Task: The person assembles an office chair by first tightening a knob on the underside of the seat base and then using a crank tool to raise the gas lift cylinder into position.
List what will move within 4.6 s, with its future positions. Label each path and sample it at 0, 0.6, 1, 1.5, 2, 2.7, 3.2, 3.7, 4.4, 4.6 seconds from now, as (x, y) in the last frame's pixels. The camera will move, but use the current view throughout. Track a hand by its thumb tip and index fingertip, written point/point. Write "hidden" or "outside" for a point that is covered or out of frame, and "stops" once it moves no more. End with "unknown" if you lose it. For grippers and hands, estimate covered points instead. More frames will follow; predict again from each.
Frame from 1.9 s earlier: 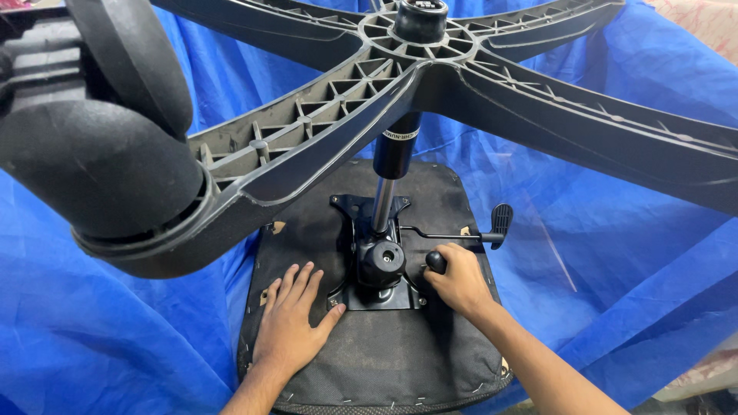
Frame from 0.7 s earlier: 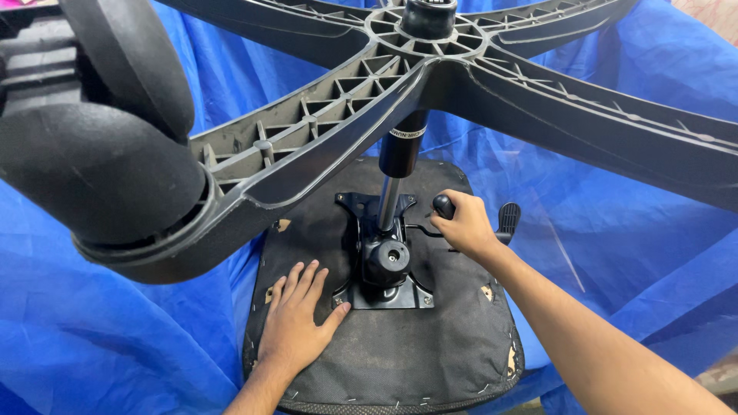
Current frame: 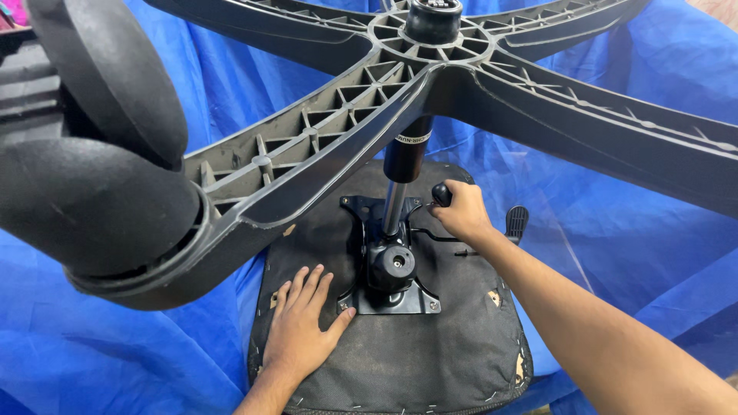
black-handled screwdriver: (442, 197) (445, 193) (441, 195) (440, 192) (441, 184) (432, 178) (430, 178) (431, 179) (451, 209) (455, 212)
right hand: (431, 207)/(440, 199) (435, 203)/(445, 194) (433, 208)/(443, 197) (433, 205)/(440, 194) (430, 199)/(438, 189) (427, 196)/(430, 185) (426, 191)/(428, 179) (431, 189)/(428, 179) (434, 191)/(439, 180) (435, 196)/(439, 183)

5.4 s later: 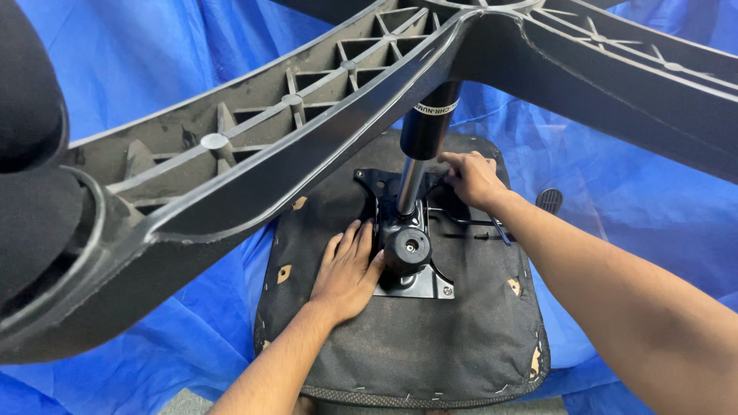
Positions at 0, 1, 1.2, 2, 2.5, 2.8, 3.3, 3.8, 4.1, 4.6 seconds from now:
black-handled screwdriver: (494, 219) (493, 220) (493, 220) (490, 220) (503, 227) (463, 202) stops
right hand: (452, 180)/(441, 166) (442, 174)/(442, 167) (442, 172)/(443, 169) (444, 175)/(443, 172) (445, 175)/(441, 169) (443, 173)/(435, 168) (445, 171)/(434, 169) (436, 173)/(438, 171) (432, 171)/(441, 171) (442, 174)/(435, 168)

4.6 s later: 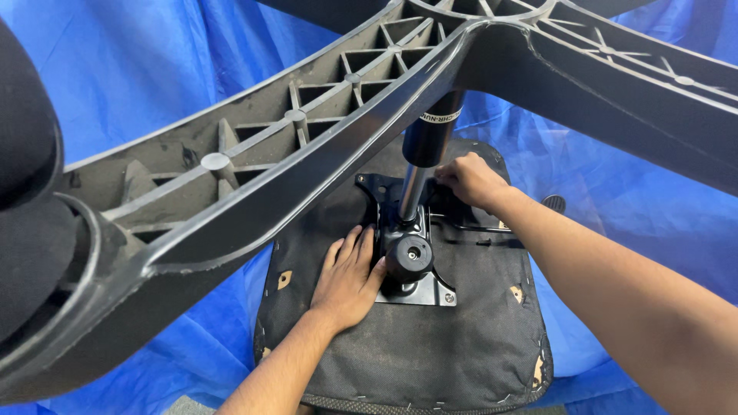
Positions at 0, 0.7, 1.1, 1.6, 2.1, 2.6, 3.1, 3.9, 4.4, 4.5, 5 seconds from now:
black-handled screwdriver: (467, 209) (455, 181) (472, 191) (478, 170) (488, 143) (473, 139) (468, 137) (458, 137) (454, 139) stops
left hand: (383, 260)/(367, 229) (382, 263)/(366, 231) (376, 244)/(366, 222) (397, 217)/(372, 189) (413, 222)/(391, 195) stops
right hand: (443, 181)/(436, 175) (439, 177)/(453, 178) (459, 201)/(467, 185) (460, 154)/(469, 159) (486, 126)/(494, 117) (480, 129)/(504, 89) (468, 125)/(482, 91) (461, 125)/(476, 89) (458, 132)/(463, 92) stops

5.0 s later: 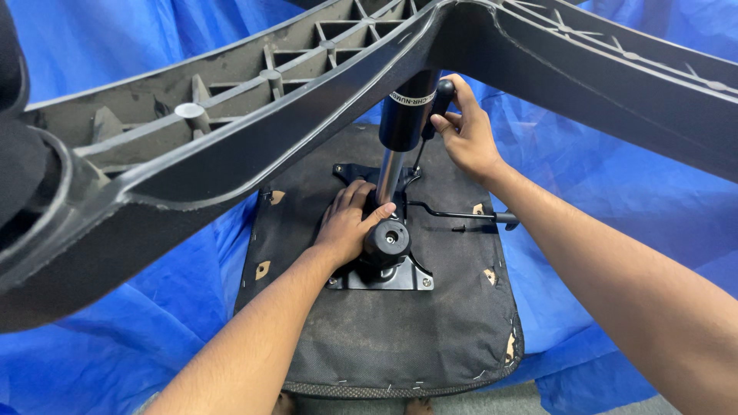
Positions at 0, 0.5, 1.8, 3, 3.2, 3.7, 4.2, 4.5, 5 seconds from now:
right hand: (434, 118)/(440, 78) (437, 115)/(440, 77) (443, 97)/(449, 72) (427, 101)/(431, 75) (423, 102)/(424, 78) (437, 95)/(429, 75) (443, 97)/(434, 74) (436, 98)/(437, 74) (428, 99)/(438, 76)

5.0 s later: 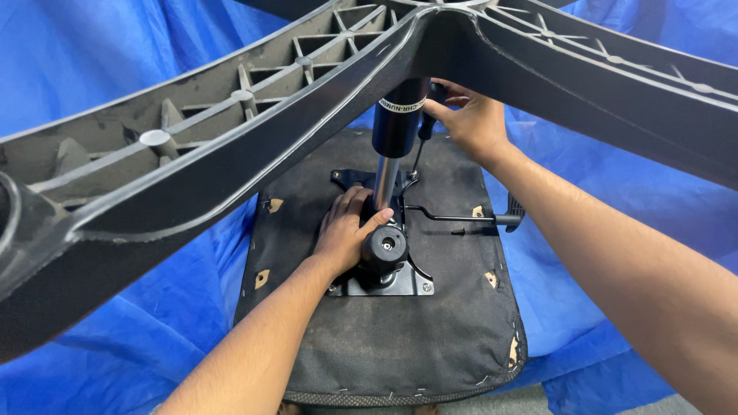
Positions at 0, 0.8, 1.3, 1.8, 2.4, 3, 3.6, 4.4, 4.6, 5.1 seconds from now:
right hand: (421, 104)/(431, 80) (438, 104)/(430, 88) (438, 102)/(430, 76) (424, 106)/(430, 80) (438, 101)/(428, 88) (429, 106)/(410, 84) (421, 109)/(425, 82) (445, 98)/(437, 81) (443, 97)/(434, 81) (442, 103)/(430, 79)

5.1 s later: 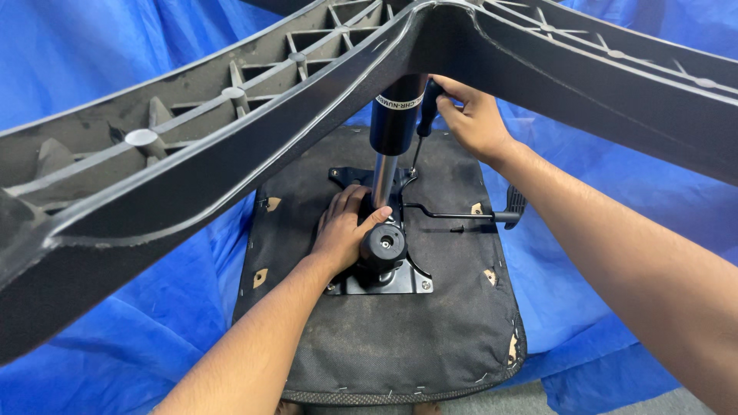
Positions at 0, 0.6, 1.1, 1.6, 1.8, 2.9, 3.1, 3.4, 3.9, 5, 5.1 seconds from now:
right hand: (440, 101)/(428, 76) (426, 100)/(427, 75) (416, 103)/(431, 91) (411, 97)/(427, 77) (414, 101)/(421, 80) (418, 102)/(422, 77) (419, 105)/(425, 81) (425, 103)/(429, 72) (435, 103)/(427, 83) (432, 102)/(424, 88) (432, 103)/(425, 90)

